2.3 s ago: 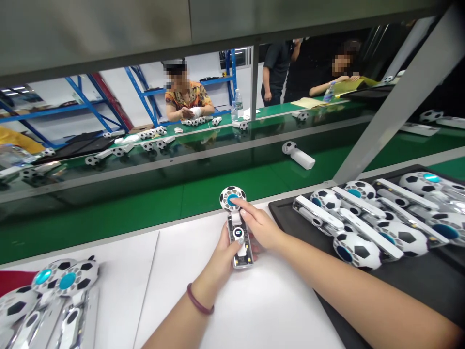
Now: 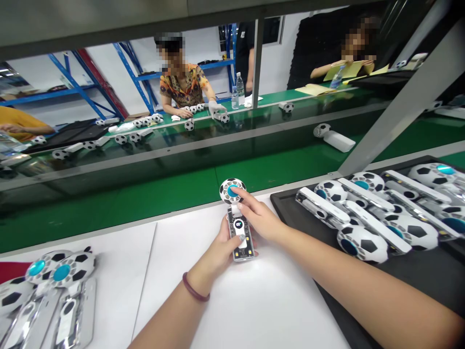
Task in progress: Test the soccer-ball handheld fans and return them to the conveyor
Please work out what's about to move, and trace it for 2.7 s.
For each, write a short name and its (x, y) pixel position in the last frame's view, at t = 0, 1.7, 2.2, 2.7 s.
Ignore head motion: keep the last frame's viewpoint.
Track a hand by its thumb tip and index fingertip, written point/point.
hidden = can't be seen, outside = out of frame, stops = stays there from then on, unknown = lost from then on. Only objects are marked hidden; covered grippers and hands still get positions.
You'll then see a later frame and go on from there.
soccer-ball handheld fan: (238, 219) hidden (229, 173) (213, 160)
left hand: (246, 234)/(239, 213) (232, 225)/(244, 220) (238, 230)/(250, 225) (243, 208)/(252, 204)

